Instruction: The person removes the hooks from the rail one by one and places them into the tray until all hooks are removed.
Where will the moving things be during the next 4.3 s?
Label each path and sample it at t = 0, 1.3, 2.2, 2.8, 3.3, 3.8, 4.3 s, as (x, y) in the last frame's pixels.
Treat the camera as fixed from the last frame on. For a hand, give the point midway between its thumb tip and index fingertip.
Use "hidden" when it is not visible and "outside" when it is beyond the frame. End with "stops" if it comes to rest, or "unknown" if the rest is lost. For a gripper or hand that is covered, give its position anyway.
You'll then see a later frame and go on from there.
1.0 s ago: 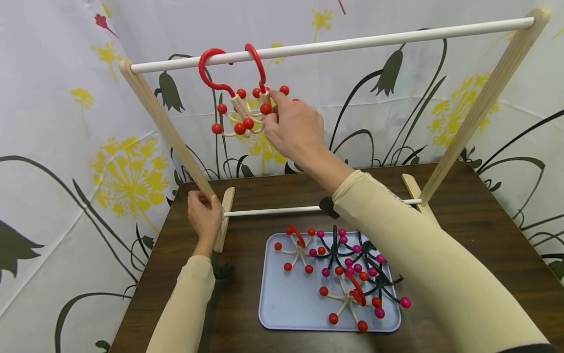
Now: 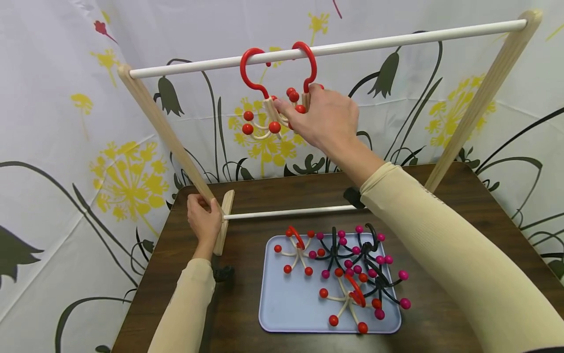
cream multi-prong hanger with red hook and red balls: (270, 108) (262, 101) (248, 89) (238, 137) (273, 256) (273, 281) (277, 268)
right hand: (282, 108) (250, 107) (233, 85) (222, 130) (260, 248) (262, 280) (267, 268)

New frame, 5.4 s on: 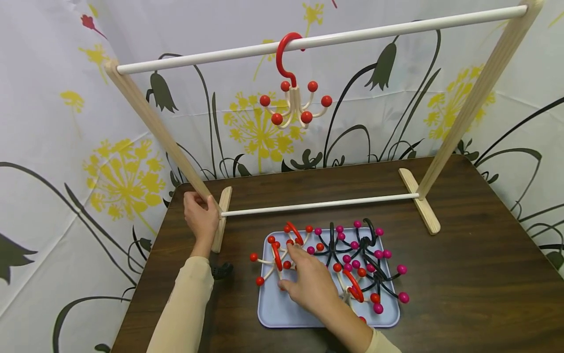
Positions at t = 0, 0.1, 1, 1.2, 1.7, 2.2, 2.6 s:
right hand: (271, 262) (271, 265) (295, 105) (287, 89) (278, 96) (280, 100) (280, 88)

